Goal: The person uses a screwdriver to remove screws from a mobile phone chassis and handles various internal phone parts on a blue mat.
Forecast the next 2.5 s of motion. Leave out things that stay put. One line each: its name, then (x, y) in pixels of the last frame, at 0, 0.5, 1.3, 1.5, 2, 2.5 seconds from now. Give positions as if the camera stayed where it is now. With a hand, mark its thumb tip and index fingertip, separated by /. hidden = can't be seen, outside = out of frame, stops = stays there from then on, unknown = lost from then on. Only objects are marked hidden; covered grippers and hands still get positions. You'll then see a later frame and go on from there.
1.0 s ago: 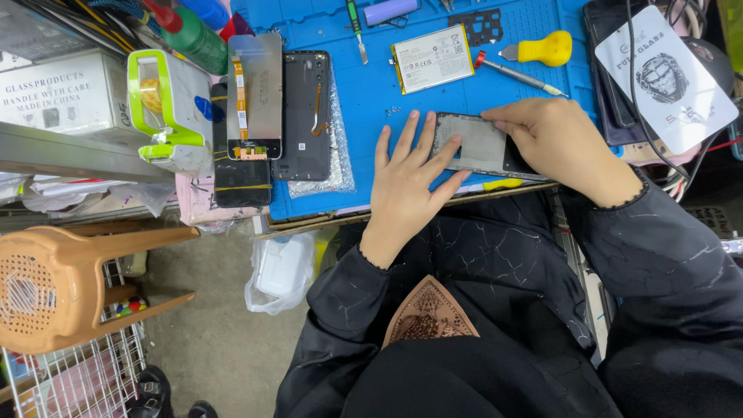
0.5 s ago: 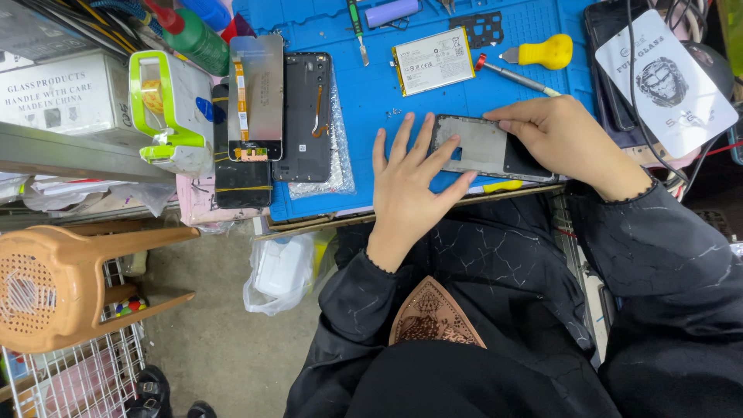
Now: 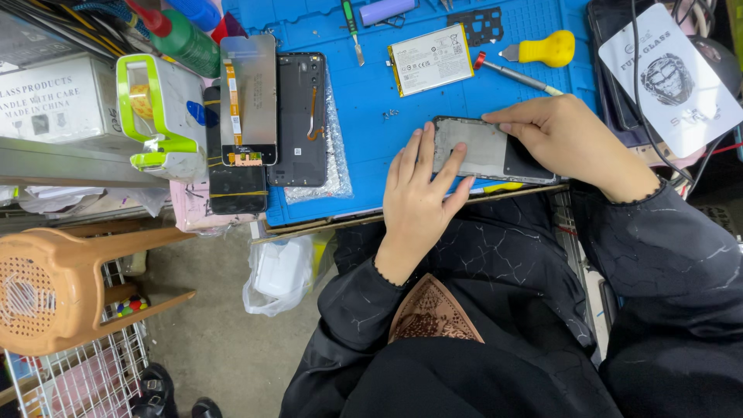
right hand: (504, 128)/(490, 117) (507, 126)/(487, 116) (501, 125)/(483, 116) (462, 125)/(445, 114) (466, 123)/(445, 113) (456, 114)/(445, 107)

